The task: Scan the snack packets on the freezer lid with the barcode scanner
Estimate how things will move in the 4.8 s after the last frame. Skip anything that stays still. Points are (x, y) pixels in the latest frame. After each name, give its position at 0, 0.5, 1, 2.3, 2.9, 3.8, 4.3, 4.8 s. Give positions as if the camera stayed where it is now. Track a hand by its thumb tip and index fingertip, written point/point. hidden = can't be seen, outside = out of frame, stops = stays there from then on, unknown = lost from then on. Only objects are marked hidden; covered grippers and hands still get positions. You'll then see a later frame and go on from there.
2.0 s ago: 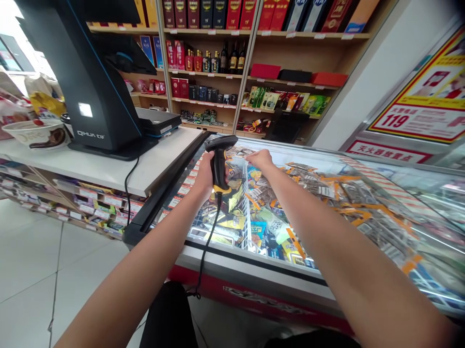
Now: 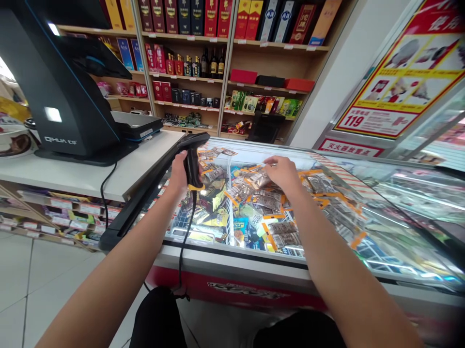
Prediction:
black and yellow barcode scanner: (192, 158) (184, 154) (181, 151) (177, 149) (216, 183) (181, 153) (193, 161) (207, 172)
orange-edged snack packet: (226, 153) (226, 153) (193, 160) (228, 177) (262, 162) hidden hidden hidden
orange-edged snack packet: hidden hidden hidden hidden hidden (211, 185) (223, 169) (240, 163)
left hand: (187, 148)/(199, 159) (174, 144)/(189, 154) (170, 141)/(187, 150) (167, 138)/(188, 149) (217, 173)/(227, 189) (168, 140)/(189, 150) (188, 148)/(201, 162) (205, 163)/(214, 178)
right hand: (266, 168)/(263, 164) (212, 145)/(220, 144) (193, 174)/(199, 158) (232, 173)/(219, 177) (259, 158)/(241, 154) (208, 186)/(216, 180) (215, 176)/(221, 171) (227, 168)/(236, 169)

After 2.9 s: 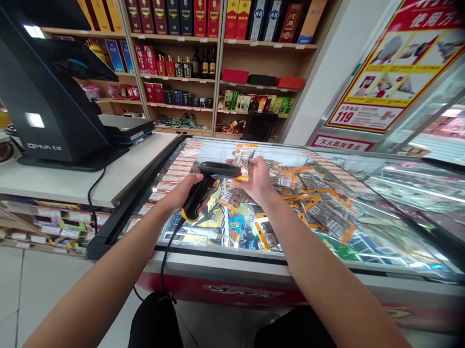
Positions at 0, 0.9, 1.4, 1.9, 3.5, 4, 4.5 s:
black and yellow barcode scanner: (206, 184) (168, 156) (181, 162) (197, 173) (177, 158) (189, 167) (195, 172)
orange-edged snack packet: hidden (203, 186) (214, 169) (230, 163) hidden hidden hidden
orange-edged snack packet: hidden hidden hidden hidden (212, 188) (218, 168) (231, 161)
left hand: (205, 174)/(218, 189) (154, 143)/(177, 152) (175, 150)/(190, 164) (194, 164)/(204, 179) (169, 145)/(187, 157) (187, 154)/(200, 168) (193, 163)/(207, 173)
right hand: (248, 157)/(231, 153) (199, 188)/(208, 181) (206, 177)/(213, 171) (218, 169)/(228, 169) (210, 186)/(213, 188) (214, 178)/(226, 155) (220, 170)/(231, 152)

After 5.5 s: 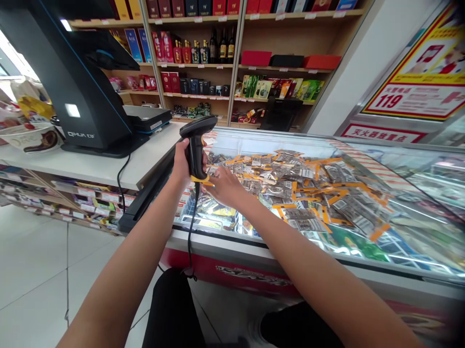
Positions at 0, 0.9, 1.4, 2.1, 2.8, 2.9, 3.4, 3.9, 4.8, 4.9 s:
black and yellow barcode scanner: (196, 144) (201, 175) (201, 177) (201, 180) (197, 185) (197, 185) (196, 182) (296, 185) (308, 170) (302, 176)
orange-edged snack packet: hidden hidden hidden hidden hidden hidden hidden (216, 172) (221, 161) (227, 152)
left hand: (188, 132)/(206, 145) (205, 164)/(200, 185) unknown
right hand: (206, 184)/(204, 176) (219, 184)/(226, 176) (220, 184)/(226, 177) (223, 183)/(228, 179) (267, 178)/(304, 124) (263, 178)/(284, 139) (183, 189)/(195, 187) (280, 181)/(279, 183) (295, 161)/(290, 169) (287, 167)/(286, 177)

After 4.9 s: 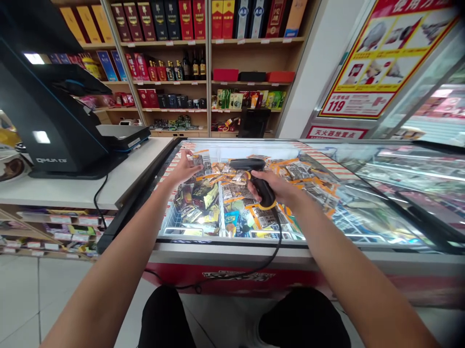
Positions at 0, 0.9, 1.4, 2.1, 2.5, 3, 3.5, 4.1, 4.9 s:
black and yellow barcode scanner: (257, 179) (254, 181) (256, 179) (251, 188) (252, 189) (253, 190) (254, 189) (260, 180) (252, 186)
orange-edged snack packet: (202, 162) (192, 171) (187, 175) hidden hidden hidden hidden (169, 191) (169, 191)
orange-edged snack packet: hidden hidden (207, 174) (201, 178) (208, 182) (209, 183) (204, 183) hidden hidden
right hand: (249, 172)/(252, 180) (247, 174)/(250, 181) (248, 170)/(249, 177) (245, 186)/(250, 190) (245, 190)/(250, 191) (247, 193)/(255, 194) (248, 190)/(253, 191) (251, 174)/(254, 179) (246, 182)/(250, 187)

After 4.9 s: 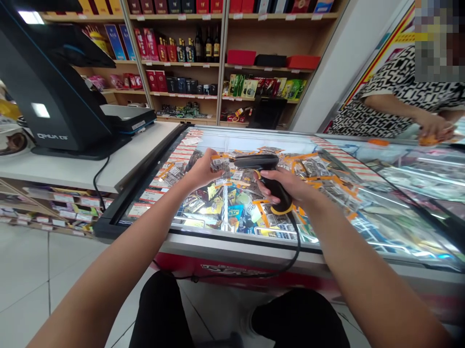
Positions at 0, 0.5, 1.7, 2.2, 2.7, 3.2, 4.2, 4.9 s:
black and yellow barcode scanner: (267, 178) (270, 175) (274, 171) (276, 169) (275, 168) (271, 172) (274, 170) (277, 166)
orange-edged snack packet: hidden hidden (225, 161) (190, 155) (156, 160) stops
orange-edged snack packet: hidden hidden hidden hidden (220, 161) (220, 158) (226, 152) (188, 156)
left hand: (223, 173)/(217, 159) (214, 169)/(208, 156) (225, 174)/(216, 168) (199, 167)/(194, 152) (223, 171)/(220, 167) (210, 157)/(212, 154) (216, 159)/(216, 154) (187, 157)/(183, 149)
right hand: (258, 174)/(261, 180) (261, 169)/(265, 178) (265, 163)/(265, 171) (267, 159)/(266, 167) (266, 159)/(265, 166) (261, 165)/(262, 173) (266, 160)/(264, 169) (267, 156)/(269, 164)

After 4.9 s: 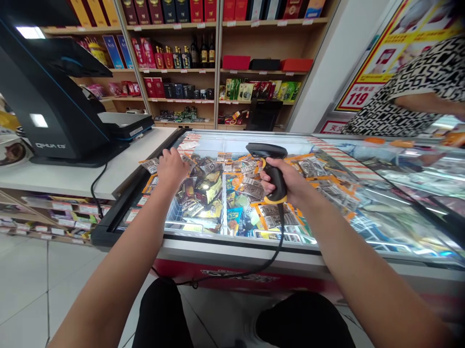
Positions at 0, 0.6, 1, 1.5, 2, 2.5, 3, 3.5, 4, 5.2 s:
black and yellow barcode scanner: (272, 168) (269, 171) (262, 186) (260, 187) (260, 185) (267, 175) (263, 180) (264, 178) (270, 171) (267, 185)
orange-edged snack packet: hidden (224, 172) (216, 178) (217, 183) (218, 182) (193, 172) stops
orange-edged snack packet: hidden hidden hidden hidden hidden (232, 178) (229, 178) (215, 173) hidden hidden
orange-edged snack packet: hidden hidden hidden hidden hidden hidden hidden (250, 186) (254, 190) (225, 181)
left hand: (184, 161)/(180, 154) (229, 176)/(226, 163) (222, 184)/(214, 170) (219, 199)/(220, 175) (214, 196)/(216, 171) (231, 189)/(237, 169) (237, 212)/(237, 186) (238, 196)/(223, 183) (251, 217)/(261, 193) (222, 189)/(223, 189)
right hand: (262, 159)/(265, 166) (259, 161)/(260, 168) (249, 181)/(259, 189) (246, 183)/(255, 188) (246, 179)/(253, 186) (256, 166)/(259, 174) (250, 172)/(260, 182) (253, 168)/(259, 179) (260, 162)/(262, 169) (253, 181)/(262, 187)

